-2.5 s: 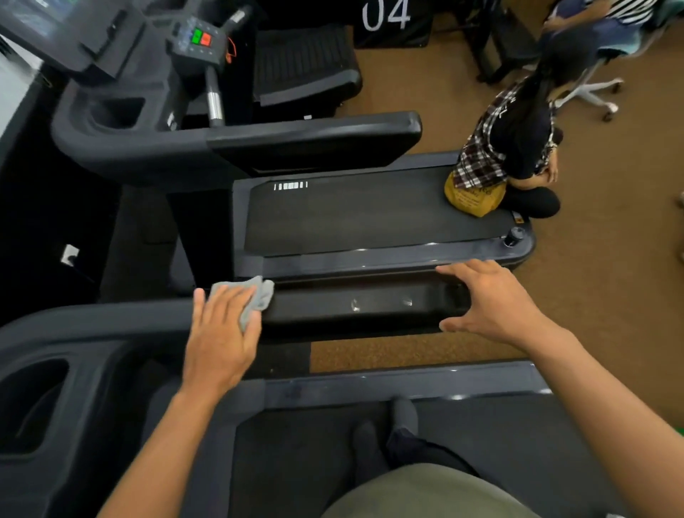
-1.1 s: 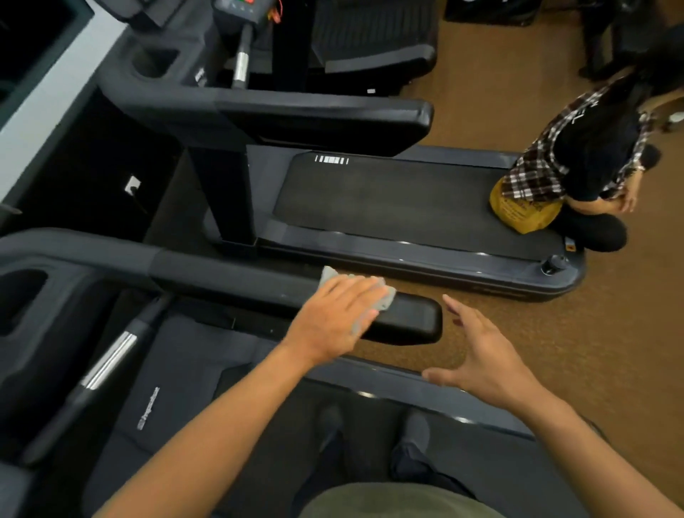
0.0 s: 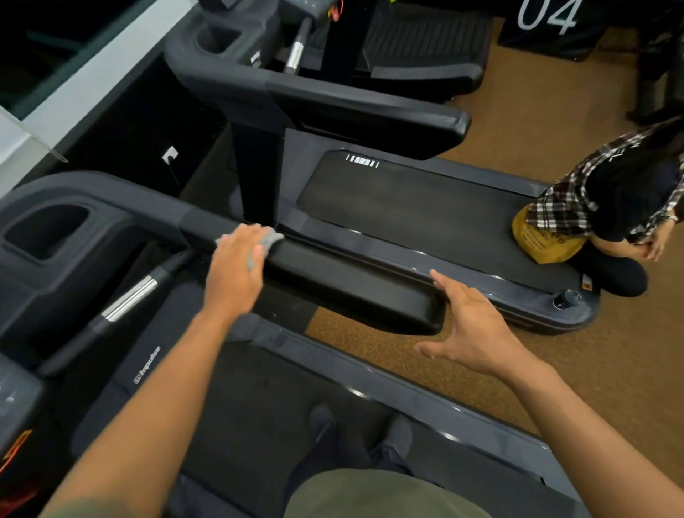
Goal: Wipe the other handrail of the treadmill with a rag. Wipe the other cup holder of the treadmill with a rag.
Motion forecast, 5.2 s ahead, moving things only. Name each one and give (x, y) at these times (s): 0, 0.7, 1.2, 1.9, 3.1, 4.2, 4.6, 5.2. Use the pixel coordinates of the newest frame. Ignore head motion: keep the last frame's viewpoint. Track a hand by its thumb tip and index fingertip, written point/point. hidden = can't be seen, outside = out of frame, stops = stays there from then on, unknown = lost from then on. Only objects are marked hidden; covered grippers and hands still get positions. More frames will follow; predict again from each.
grey cleaning rag: (256, 245) (401, 293) (211, 244) (270, 270) (96, 215) (71, 205) (2, 220) (40, 261)
left hand: (257, 247)/(264, 231) (415, 300)/(421, 287) (223, 248)/(204, 239) (309, 260)/(255, 264) (117, 232)/(98, 198) (71, 204)/(67, 205) (15, 231)/outside outside/(18, 252)
right hand: (413, 347)/(434, 264) (423, 297)/(437, 273) (372, 285)/(388, 268) (282, 253)/(302, 244) (152, 232)/(166, 216) (110, 194)/(113, 181) (115, 192)/(119, 180) (73, 214)/(76, 203)

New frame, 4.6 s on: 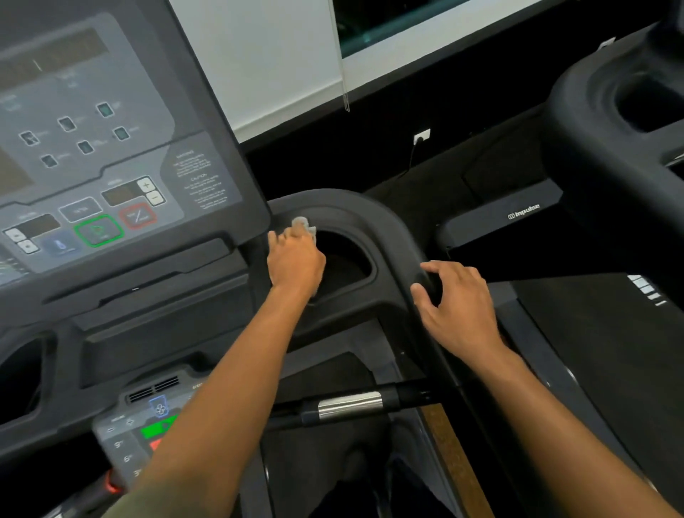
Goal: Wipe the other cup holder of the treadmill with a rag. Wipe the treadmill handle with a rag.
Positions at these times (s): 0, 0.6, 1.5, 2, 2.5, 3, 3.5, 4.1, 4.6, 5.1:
grey cleaning rag: (302, 229) (310, 320) (293, 416) (326, 396) (389, 385) (390, 385) (392, 385) (305, 413) (314, 428) outside
left hand: (305, 248)/(294, 228) (288, 294)/(299, 291) (295, 414)/(291, 382) (344, 379)/(339, 399) (424, 396)/(413, 372) (419, 385)/(411, 387) (427, 405)/(408, 382) (314, 425)/(300, 387) (326, 459)/(324, 420) outside
right hand: (417, 289)/(427, 269) (370, 305)/(377, 284) (390, 460)/(412, 401) (461, 460)/(497, 406) (464, 443)/(485, 390) (468, 452)/(484, 395) (458, 450)/(480, 393) (412, 475)/(419, 415) (378, 500)/(379, 433) outside

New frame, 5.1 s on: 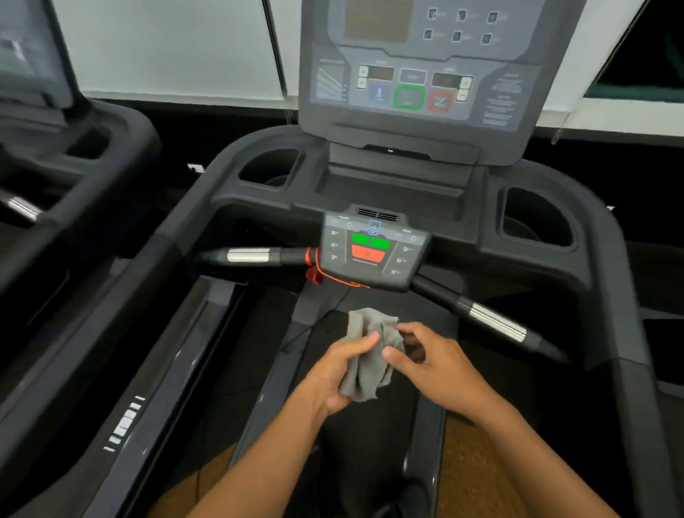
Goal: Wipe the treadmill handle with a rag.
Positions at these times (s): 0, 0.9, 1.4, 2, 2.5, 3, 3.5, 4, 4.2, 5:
grey cleaning rag: (371, 352) (276, 256) (227, 249) (217, 260) (288, 267) (239, 269) (254, 254) (211, 304) (169, 334) (62, 436)
left hand: (387, 336)/(395, 339) (312, 257)/(308, 248) (231, 246)/(235, 245) (200, 249)/(217, 259) (276, 245)/(295, 247) (215, 252)/(229, 255) (286, 259)/(275, 237) (212, 287)/(207, 286) (153, 326)/(146, 324) (58, 437)/(55, 418)
right hand: (385, 352)/(392, 329) (271, 263)/(287, 257) (260, 243)/(270, 246) (276, 238)/(276, 228) (272, 222)/(267, 219) (283, 223)/(270, 220) (260, 226)/(249, 221) (208, 286)/(195, 274) (177, 309)/(164, 304) (73, 441)/(85, 426)

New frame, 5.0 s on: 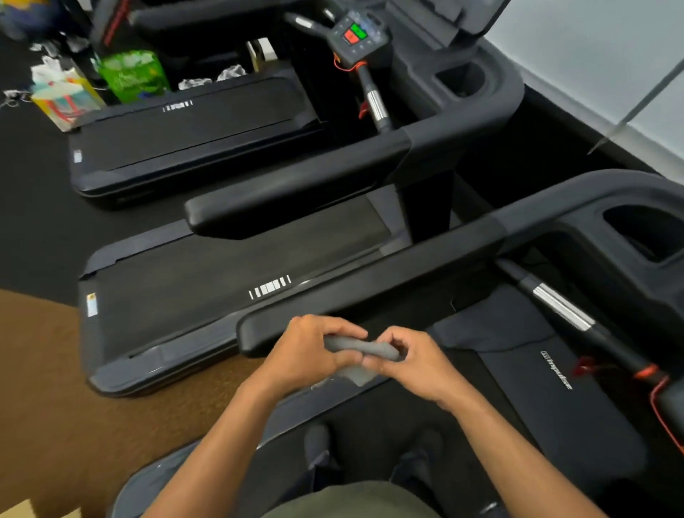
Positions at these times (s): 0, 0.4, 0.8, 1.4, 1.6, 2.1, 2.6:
grey cleaning rag: (360, 354) (448, 302) (376, 300) (282, 344) (277, 342) (290, 323) (317, 313)
left hand: (361, 354)/(366, 335) (324, 294)/(329, 286) (313, 286)/(320, 281) (264, 312)/(277, 312) (259, 348)/(261, 330) (267, 306)/(257, 293) (317, 317)/(297, 288)
right hand: (363, 364)/(375, 359) (459, 295)/(471, 285) (351, 321)/(371, 282) (290, 320)/(286, 316) (290, 321)/(301, 316) (290, 282)/(297, 280) (329, 294)/(327, 280)

